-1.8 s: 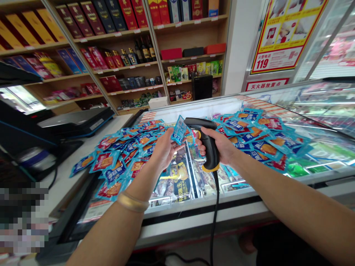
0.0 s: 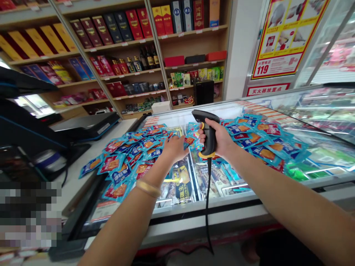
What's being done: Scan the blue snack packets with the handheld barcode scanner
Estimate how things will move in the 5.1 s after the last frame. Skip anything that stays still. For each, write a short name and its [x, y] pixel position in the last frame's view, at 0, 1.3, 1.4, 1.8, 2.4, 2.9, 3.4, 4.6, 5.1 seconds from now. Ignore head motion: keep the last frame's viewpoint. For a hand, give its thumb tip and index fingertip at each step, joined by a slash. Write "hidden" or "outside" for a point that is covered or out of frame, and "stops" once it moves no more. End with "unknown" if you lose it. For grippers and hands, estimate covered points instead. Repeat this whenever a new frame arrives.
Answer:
black and yellow barcode scanner: [210, 133] [210, 141] [210, 141] [209, 141] [209, 142] [209, 142] [249, 130] [213, 131] [215, 139]
blue snack packet: hidden [175, 123] [174, 124] [172, 126] [180, 131] [181, 131] [218, 121] hidden hidden
blue snack packet with red label: hidden hidden hidden [186, 154] [186, 154] [186, 154] [186, 154] [186, 154] [187, 145]
left hand: [188, 149]/[186, 138] [174, 128]/[172, 125] unknown
right hand: [204, 119]/[202, 125] [203, 129]/[201, 136] [203, 129]/[201, 136] [202, 129]/[201, 136] [201, 130]/[200, 138] [202, 129]/[200, 137] [244, 115]/[241, 122] [208, 116]/[207, 124] [208, 126]/[207, 133]

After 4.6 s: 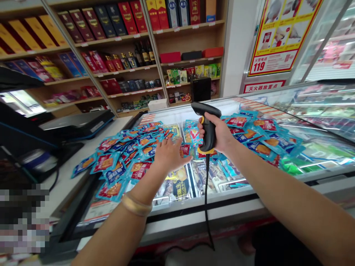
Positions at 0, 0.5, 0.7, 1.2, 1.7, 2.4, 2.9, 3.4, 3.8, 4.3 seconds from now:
black and yellow barcode scanner: [209, 127] [211, 135] [211, 136] [207, 144] [206, 148] [233, 130] [278, 128] [238, 127] [197, 139] [201, 143]
blue snack packet with red label: [185, 150] [183, 142] [172, 132] [167, 129] [167, 129] [194, 117] [230, 122] hidden hidden hidden
left hand: [195, 158]/[186, 142] [186, 148]/[182, 134] [171, 131]/[173, 130] [161, 129]/[164, 129] [162, 128]/[164, 129] [195, 122]/[193, 117] [220, 123]/[221, 125] [181, 133]/[178, 122] [162, 141]/[155, 137] [140, 122]/[148, 125]
right hand: [204, 113]/[203, 120] [204, 123]/[203, 130] [203, 124]/[202, 131] [196, 134]/[196, 140] [193, 138]/[195, 145] [226, 116]/[223, 123] [274, 113]/[268, 119] [231, 110]/[229, 119] [189, 125]/[189, 132] [192, 131]/[192, 138]

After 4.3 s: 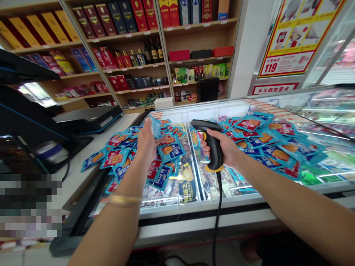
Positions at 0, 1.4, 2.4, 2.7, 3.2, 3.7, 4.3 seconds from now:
black and yellow barcode scanner: [214, 143] [212, 147] [285, 133] [280, 128] [207, 138] [210, 147] [210, 147]
blue snack packet: [155, 127] [180, 132] [225, 131] hidden hidden hidden hidden
left hand: [152, 118]/[159, 122] [180, 138]/[179, 142] [229, 131]/[225, 125] [213, 134]/[210, 122] [170, 144]/[170, 131] [170, 142]/[168, 131] [173, 146]/[168, 135]
right hand: [205, 130]/[204, 137] [202, 133]/[202, 142] [281, 117]/[275, 123] [277, 111]/[269, 119] [200, 123]/[199, 131] [201, 133]/[200, 141] [201, 134]/[199, 141]

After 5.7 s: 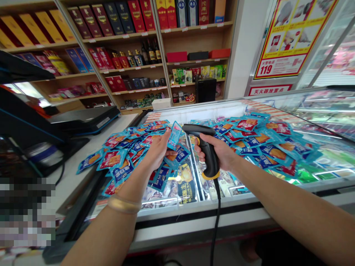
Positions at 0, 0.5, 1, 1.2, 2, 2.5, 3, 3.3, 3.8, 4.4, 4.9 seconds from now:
black and yellow barcode scanner: [208, 149] [215, 139] [262, 130] [261, 131] [205, 140] [215, 141] [211, 149] [210, 149] [227, 138] [288, 134] [248, 129]
blue snack packet with red label: [175, 136] [181, 131] [225, 129] [225, 131] hidden hidden hidden hidden hidden hidden hidden
blue snack packet with navy label: [177, 156] [177, 156] [177, 156] [177, 156] [184, 155] [175, 133] [171, 127] [172, 127] [187, 124] [246, 125] hidden
left hand: [174, 129]/[179, 137] [186, 130]/[182, 128] [228, 132]/[220, 128] [228, 135]/[219, 128] [186, 166]/[177, 152] [177, 127]/[181, 132] [165, 123]/[176, 126] [164, 123]/[175, 126] [186, 124]/[187, 126] [240, 131]/[235, 124] [189, 133]/[185, 122]
right hand: [198, 135]/[198, 143] [207, 125]/[205, 133] [256, 115]/[252, 122] [255, 116]/[250, 123] [197, 128]/[196, 136] [207, 128]/[205, 136] [200, 137]/[199, 145] [199, 137]/[200, 146] [218, 125]/[216, 133] [281, 118]/[276, 123] [239, 114]/[236, 121]

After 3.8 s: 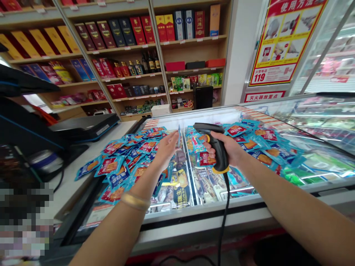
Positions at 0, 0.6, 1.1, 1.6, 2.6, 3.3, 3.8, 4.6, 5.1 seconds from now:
black and yellow barcode scanner: [217, 146] [273, 141] [236, 137] [200, 150] [202, 150] [199, 153] [201, 150] [271, 138] [270, 133]
blue snack packet with navy label: [179, 133] [232, 134] hidden hidden hidden hidden hidden hidden hidden
blue snack packet: hidden hidden hidden hidden [160, 137] [171, 140] [173, 140] [216, 139] hidden
left hand: [180, 132]/[182, 133] [232, 138]/[228, 131] [184, 140]/[180, 130] [158, 147]/[152, 141] [155, 139]/[159, 135] [172, 140]/[171, 144] [173, 141]/[175, 143] [227, 147]/[218, 134] [222, 142]/[211, 129]
right hand: [209, 133]/[208, 141] [266, 126]/[262, 131] [227, 123]/[225, 130] [190, 138]/[190, 144] [193, 139]/[192, 145] [190, 141]/[189, 148] [192, 138]/[192, 145] [266, 125]/[263, 130] [265, 119]/[260, 125]

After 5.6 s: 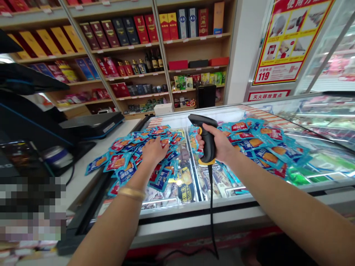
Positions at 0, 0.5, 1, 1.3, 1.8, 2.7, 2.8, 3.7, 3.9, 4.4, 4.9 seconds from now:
black and yellow barcode scanner: [208, 138] [207, 150] [207, 150] [206, 152] [206, 151] [265, 135] [265, 135] [199, 146] [203, 150] stops
blue snack packet: hidden [159, 137] [172, 138] [176, 139] [177, 139] [221, 136] hidden hidden hidden hidden hidden
blue snack packet: hidden hidden hidden hidden hidden hidden hidden hidden [167, 145] [166, 148] [162, 137]
left hand: [168, 143]/[161, 138] [163, 137]/[160, 134] [168, 135]/[173, 138] [173, 136]/[176, 139] [173, 136]/[179, 137] [228, 141]/[224, 131] [228, 141]/[223, 131] [171, 147]/[163, 140] [170, 149]/[164, 142] [169, 153]/[165, 140] [159, 135]/[164, 137]
right hand: [202, 125]/[201, 132] [199, 138]/[197, 145] [199, 138]/[197, 145] [198, 139]/[196, 146] [198, 138]/[197, 146] [261, 121]/[256, 126] [260, 120]/[256, 126] [191, 134]/[191, 140] [195, 138]/[195, 144] stops

